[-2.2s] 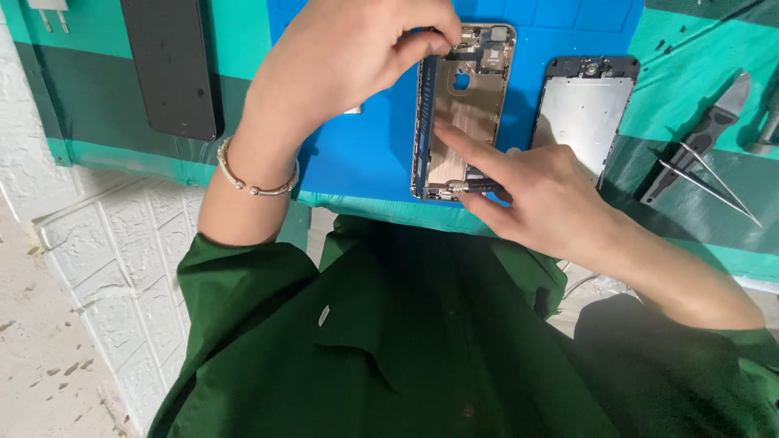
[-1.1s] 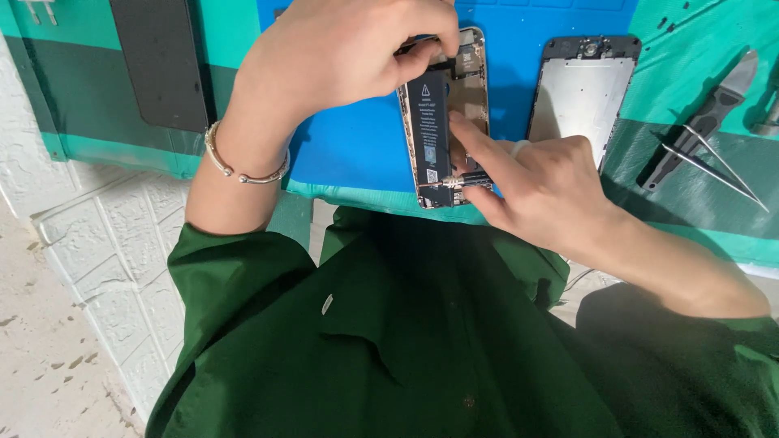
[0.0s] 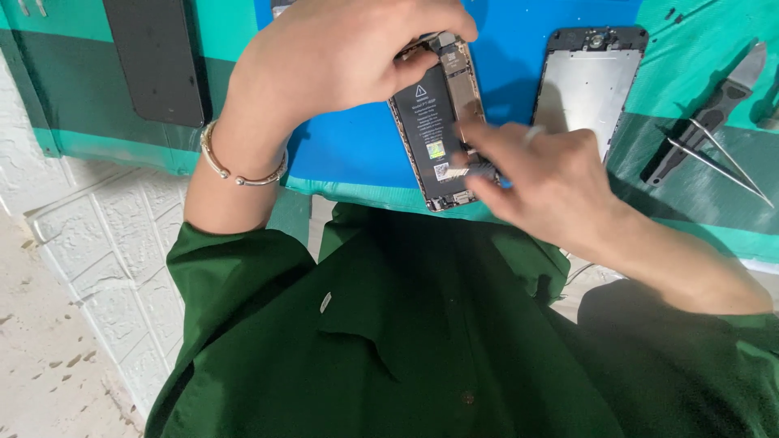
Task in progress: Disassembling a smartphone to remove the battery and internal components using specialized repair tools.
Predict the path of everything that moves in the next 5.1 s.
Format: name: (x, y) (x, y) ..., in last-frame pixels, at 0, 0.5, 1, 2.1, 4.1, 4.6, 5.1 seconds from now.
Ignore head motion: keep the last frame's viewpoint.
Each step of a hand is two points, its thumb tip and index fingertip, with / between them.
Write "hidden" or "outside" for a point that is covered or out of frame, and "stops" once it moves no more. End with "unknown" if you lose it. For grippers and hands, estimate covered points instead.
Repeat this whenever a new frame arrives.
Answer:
gold phone rear housing: (439, 122) (449, 125) (435, 127) (422, 127) hidden (427, 145) (427, 149)
black phone battery: (431, 134) (438, 134) (427, 138) (419, 135) (439, 170) (431, 189) (415, 157)
black precision screwdriver: (477, 169) (491, 149) (519, 129) (517, 119) (474, 83) stops
left hand: (439, 54)/(456, 35) (449, 53)/(478, 35) (410, 105)/(444, 37) (417, 103)/(444, 42) unknown
right hand: (463, 173)/(466, 126) (483, 159)/(485, 97) (499, 149)/(475, 70) (496, 139)/(471, 75) (453, 189)/(481, 169) (451, 208)/(446, 176) (434, 185)/(428, 150)

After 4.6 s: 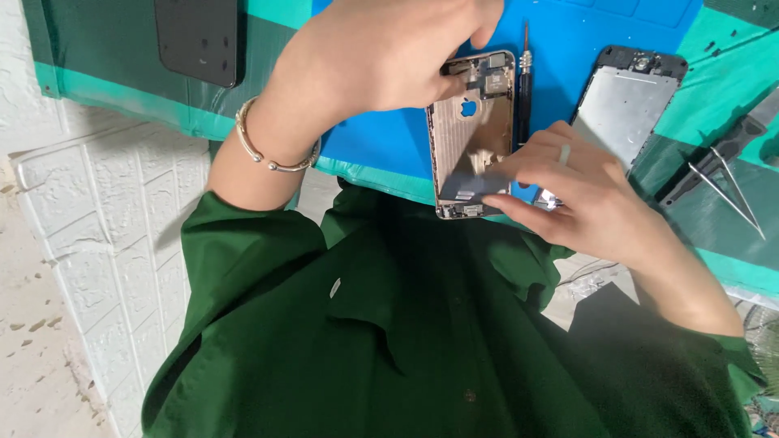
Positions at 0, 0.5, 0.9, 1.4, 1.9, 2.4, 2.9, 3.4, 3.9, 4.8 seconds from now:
gold phone rear housing: (472, 136) (469, 141) (470, 140) (509, 103) (626, 32) outside (629, 33) (634, 46) (629, 49) outside
black phone battery: (472, 180) (456, 148) (458, 148) (490, 111) (605, 41) outside (601, 36) (606, 49) (605, 50) (612, 7)
left hand: (463, 71)/(461, 42) (462, 65)/(458, 45) (457, 51)/(448, 53) (520, 98)/(535, 38) (622, 15)/outside outside (621, 69)/(625, 24) (625, 90)/(642, 31) (627, 79)/(626, 42) (644, 50)/(621, 12)
right hand: (488, 202)/(492, 168) (470, 179)/(472, 141) (467, 229)/(464, 142) (482, 178)/(491, 132) (595, 141)/(611, 89) (668, 86)/(690, 57) (636, 102)/(645, 104) (632, 114)/(644, 119) (639, 110)/(644, 101) (601, 141)/(619, 92)

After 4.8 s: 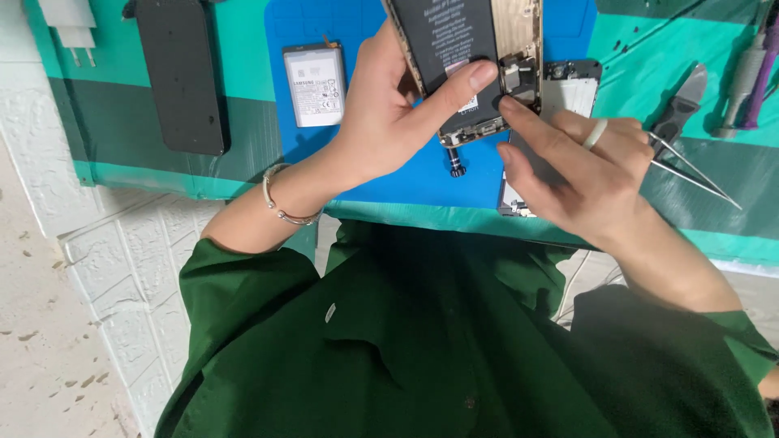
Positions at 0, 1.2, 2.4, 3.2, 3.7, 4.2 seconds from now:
gold phone rear housing: (469, 43) (445, 39) (486, 88) (506, 101) (515, 110) (519, 111)
black phone battery: (453, 51) (435, 49) (465, 103) (483, 111) (486, 118) (494, 123)
left hand: (482, 78)/(466, 52) (486, 69)/(485, 40) (497, 145)/(495, 110) (500, 145)/(514, 82) (510, 149)/(529, 86) (509, 146)/(531, 90)
right hand: (505, 148)/(509, 106) (490, 166)/(505, 79) outside (534, 106)/(543, 68) (517, 129)/(532, 107) (534, 128)/(558, 107)

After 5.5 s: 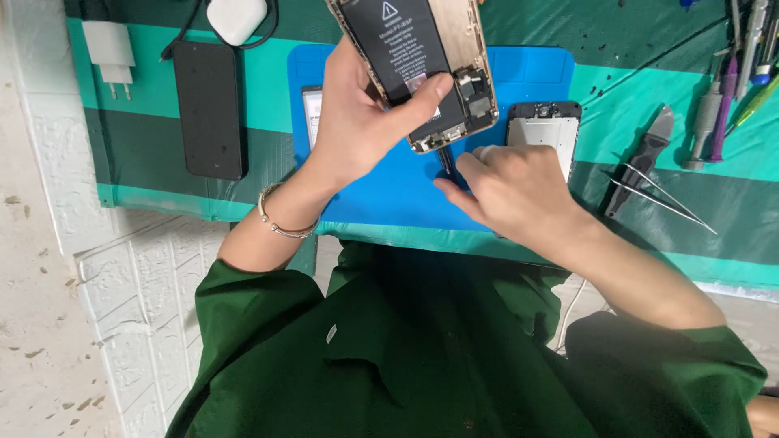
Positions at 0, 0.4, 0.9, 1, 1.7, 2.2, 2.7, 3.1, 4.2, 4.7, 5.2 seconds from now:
gold phone rear housing: (416, 51) (417, 54) (360, 25) (370, 28) (357, 15) (422, 39) (396, 27) (343, 20) hidden hidden (425, 76)
black phone battery: (405, 58) (406, 62) (349, 31) (360, 33) (348, 20) (411, 46) (383, 33) (331, 24) hidden hidden (412, 84)
black precision screwdriver: (444, 158) (497, 158) (462, 145) stops
phone display assembly with silver backplate: (540, 141) (540, 141) (540, 141) (540, 141) (540, 141) (540, 159) (533, 160) (535, 140) (570, 93) (572, 69) (572, 69)
left hand: (446, 81)/(427, 50) (444, 82)/(429, 38) (389, 38)/outside (399, 44)/outside (391, 30)/outside (445, 60)/(429, 29) (419, 42)/(399, 29) (343, 9)/outside unknown
right hand: (441, 180)/(480, 178) (482, 143)/(516, 163) (596, 71)/(614, 72) (633, 63)/(643, 47) (572, 147)/(615, 141) (518, 162)/(581, 133) (507, 168)/(586, 153) (533, 151)/(564, 126) (596, 58)/(596, 58) (540, 177)/(543, 161) (503, 196)/(511, 195)

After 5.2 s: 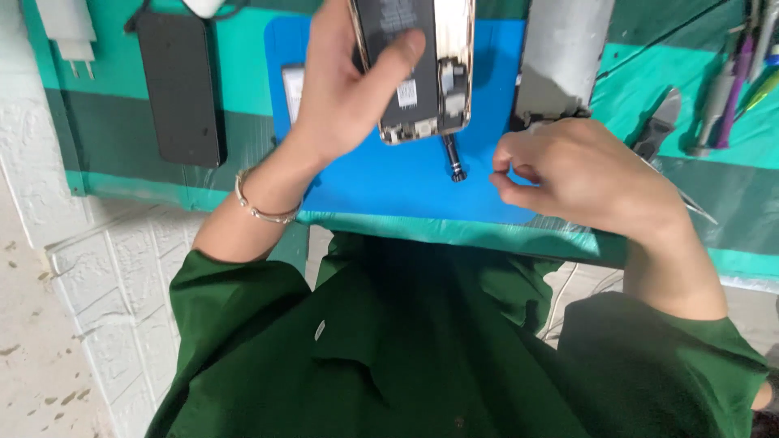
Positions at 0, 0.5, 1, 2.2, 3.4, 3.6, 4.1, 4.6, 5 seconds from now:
gold phone rear housing: (414, 43) (485, 85) (479, 85) (464, 58) (458, 42) (456, 44) (465, 46) (463, 49) (460, 49)
black phone battery: (398, 51) (463, 93) (459, 92) (446, 64) (440, 49) (438, 50) (446, 51) (442, 54) (439, 54)
small metal bracket: (502, 174) (625, 106) (620, 115) (512, 122) (506, 118) (504, 119) (501, 117) (497, 122) (493, 130)
left hand: (417, 43)/(422, 0) (478, 101)/(491, 48) (476, 100)/(487, 50) (463, 76)/(465, 19) (476, 108)/outside (479, 111)/outside (475, 112)/outside (480, 118)/outside (479, 115)/outside
right hand: (500, 179)/(508, 178) (639, 106)/(622, 115) (625, 125)/(621, 118) (521, 125)/(527, 115) (517, 118)/(522, 110) (517, 123)/(519, 110) (519, 112)/(527, 115) (512, 118)/(518, 118) (526, 112)/(521, 116)

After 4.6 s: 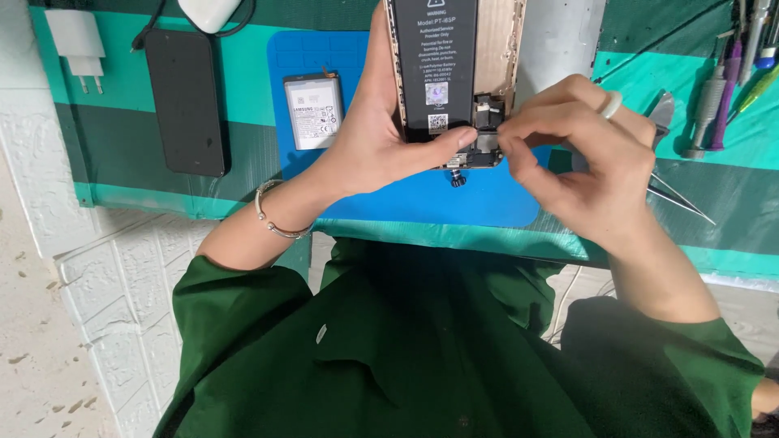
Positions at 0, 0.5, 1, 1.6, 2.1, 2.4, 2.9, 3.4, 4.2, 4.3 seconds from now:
small metal bracket: (489, 131) (487, 139) (487, 141) (534, 122) (533, 125) (507, 131) (492, 125) (480, 134) (489, 130) (489, 129)
left hand: (474, 128)/outside (472, 124)/outside (456, 111)/outside (457, 111)/outside (458, 113)/outside (457, 114)/outside (458, 112)/outside (465, 123)/outside (473, 128)/(421, 3) (473, 129)/outside
right hand: (504, 128)/(509, 128) (517, 122)/(512, 125) (490, 143)/(500, 138) (540, 127)/(540, 104) (533, 146)/(530, 120) (521, 133)/(527, 123) (503, 130)/(515, 126) (503, 136)/(499, 128) (514, 121)/(513, 115) (511, 124)/(507, 117)

